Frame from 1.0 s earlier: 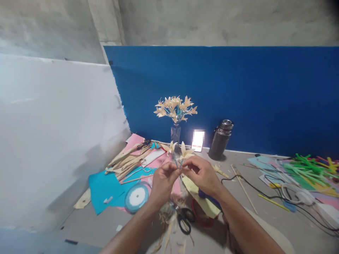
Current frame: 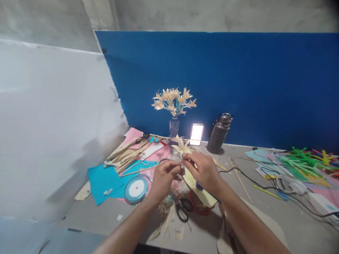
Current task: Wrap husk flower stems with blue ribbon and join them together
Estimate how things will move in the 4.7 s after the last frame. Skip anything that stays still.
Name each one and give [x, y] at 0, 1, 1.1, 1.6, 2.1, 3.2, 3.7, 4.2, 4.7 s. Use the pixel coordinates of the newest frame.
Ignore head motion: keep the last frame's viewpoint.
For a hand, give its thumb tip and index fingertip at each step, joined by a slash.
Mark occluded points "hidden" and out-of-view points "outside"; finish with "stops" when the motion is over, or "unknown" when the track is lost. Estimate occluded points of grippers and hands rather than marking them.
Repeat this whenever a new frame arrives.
husk flower sprig with blue-wrapped forked stem: [181, 155] [178, 155] [176, 153] [173, 149] [171, 150] [174, 153] [178, 155] [181, 157] [181, 159]
blue hot glue gun: [200, 186] [200, 186] [200, 186] [200, 186] [200, 186] [217, 169] [214, 170] [211, 173] [211, 173]
yellow paper sheet: [201, 190] [201, 190] [201, 190] [201, 190] [201, 190] [212, 168] [207, 179] [207, 175] [207, 175]
left hand: [183, 167]/[183, 168] [182, 167]/[183, 174] [179, 163]/[180, 171] [177, 158]/[176, 165] [176, 157]/[175, 160] [178, 161]/[176, 161] [181, 164]/[180, 165] [183, 167]/[181, 173] [184, 168]/[182, 174]
right hand: [184, 160]/[183, 164] [182, 159]/[182, 159] [183, 159]/[182, 162] [182, 157]/[181, 161] [202, 141]/[205, 155] [224, 177]/[226, 176] [197, 162]/[196, 166] [181, 172]/[185, 175] [181, 173]/[184, 176]

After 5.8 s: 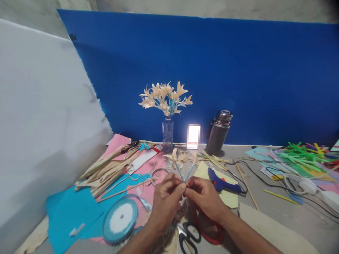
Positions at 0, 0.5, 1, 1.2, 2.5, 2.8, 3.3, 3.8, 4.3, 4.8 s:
left hand: [186, 185]/[184, 191] [186, 183]/[184, 189] [183, 180]/[180, 192] [183, 181]/[181, 193] [184, 180]/[186, 186] [183, 180]/[183, 189] [186, 180]/[186, 187] [191, 184]/[188, 185] [188, 182]/[185, 185] [187, 182]/[182, 187]
right hand: [183, 191]/[186, 193] [183, 188]/[187, 194] [183, 193]/[184, 198] [182, 193]/[184, 196] [184, 188]/[187, 186] [182, 191]/[185, 191] [184, 188]/[186, 191] [187, 182]/[190, 187] [186, 183]/[189, 189] [184, 184]/[188, 188]

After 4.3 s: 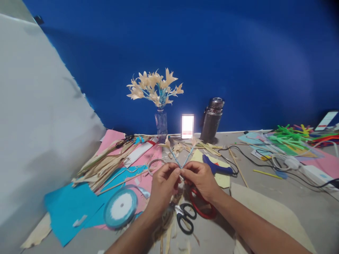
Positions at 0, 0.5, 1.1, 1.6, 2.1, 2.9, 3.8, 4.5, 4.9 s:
husk flower sprig with blue-wrapped forked stem: [181, 159] [179, 160] [181, 162] [183, 164] [185, 167] [177, 163] [182, 166] [180, 161] [180, 163]
left hand: [181, 168]/[179, 172] [180, 169]/[176, 173] [182, 169]/[176, 177] [179, 170]/[177, 175] [181, 172]/[179, 178] [175, 167]/[175, 176] [180, 169]/[180, 183] [180, 167]/[177, 178] [181, 168]/[179, 178]
right hand: [179, 170]/[182, 175] [178, 171]/[182, 174] [183, 173]/[181, 175] [181, 173]/[182, 179] [185, 170]/[183, 176] [183, 176]/[178, 176] [190, 178]/[184, 179] [185, 168]/[186, 174] [186, 168]/[184, 169]

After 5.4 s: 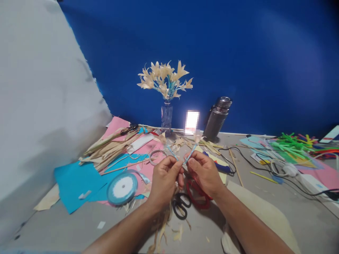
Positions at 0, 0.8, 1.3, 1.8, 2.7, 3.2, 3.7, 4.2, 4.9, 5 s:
husk flower sprig with blue-wrapped forked stem: [181, 154] [182, 156] [183, 156] [185, 154] [182, 155] [184, 151] [183, 155] [174, 148] [181, 145] [181, 145]
left hand: [184, 160]/[180, 170] [182, 162]/[180, 171] [184, 165]/[188, 167] [189, 167]/[184, 174] [184, 166]/[183, 173] [187, 163]/[184, 166] [192, 169]/[188, 172] [181, 160]/[179, 164] stops
right hand: [188, 160]/[186, 161] [187, 159]/[186, 167] [191, 156]/[190, 165] [190, 162]/[191, 170] [186, 160]/[189, 170] [189, 157]/[187, 160] [189, 158]/[188, 163] [190, 153]/[183, 158] [182, 165]/[180, 170] [182, 165]/[179, 169]

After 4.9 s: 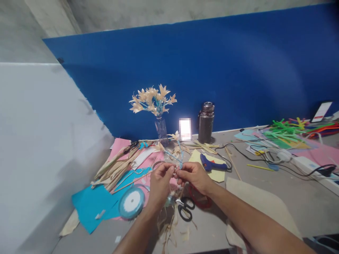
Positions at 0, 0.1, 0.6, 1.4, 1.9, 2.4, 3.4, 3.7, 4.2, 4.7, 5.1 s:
husk flower sprig with blue-wrapped forked stem: [174, 155] [174, 155] [202, 134] [200, 137] [201, 139] [202, 134] [224, 122] [217, 125] [218, 125] [199, 136] [192, 139]
single husk flower: hidden hidden hidden hidden hidden hidden [177, 146] [177, 146] [181, 149] [175, 138] [186, 134]
left hand: [176, 167]/[176, 169] [176, 169]/[177, 170] [163, 190]/[164, 193] [132, 145]/[130, 144] [142, 146]/[140, 148] [126, 165]/[123, 172] [146, 164]/[142, 170] [171, 147]/[172, 148] [182, 145]/[183, 147] [172, 136]/[174, 138] [180, 139]/[184, 138]
right hand: [176, 172]/[177, 177] [176, 172]/[176, 176] [199, 147]/[198, 148] [200, 152]/[199, 151] [199, 156]/[199, 155] [201, 153]/[202, 151] [222, 138]/[223, 142] [215, 142]/[215, 144] [216, 142]/[215, 144] [194, 150]/[193, 153] [189, 156]/[193, 163]

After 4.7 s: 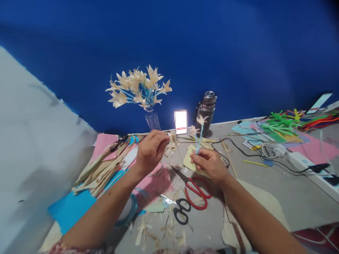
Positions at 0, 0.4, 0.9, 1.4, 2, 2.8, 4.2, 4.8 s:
husk flower sprig with blue-wrapped forked stem: [198, 137] [191, 142] [190, 147] [183, 148] [175, 151] [183, 159] [162, 156] [174, 160]
single husk flower: [171, 143] [186, 142] [185, 148] [170, 148] [166, 150] [213, 153] [157, 157] [166, 156]
left hand: [167, 140]/[169, 141] [178, 146]/[182, 146] [187, 164]/[185, 169] [186, 166]/[185, 166] [181, 165]/[182, 169] [188, 173]/[181, 164] [185, 171]/[184, 172] [186, 169]/[185, 174]
right hand: [192, 155]/[191, 157] [187, 163]/[191, 170] [188, 169]/[190, 174] [184, 171]/[183, 174] [184, 173]/[180, 175] [204, 162]/[204, 163] [166, 159]/[169, 164] [184, 168]/[187, 163]

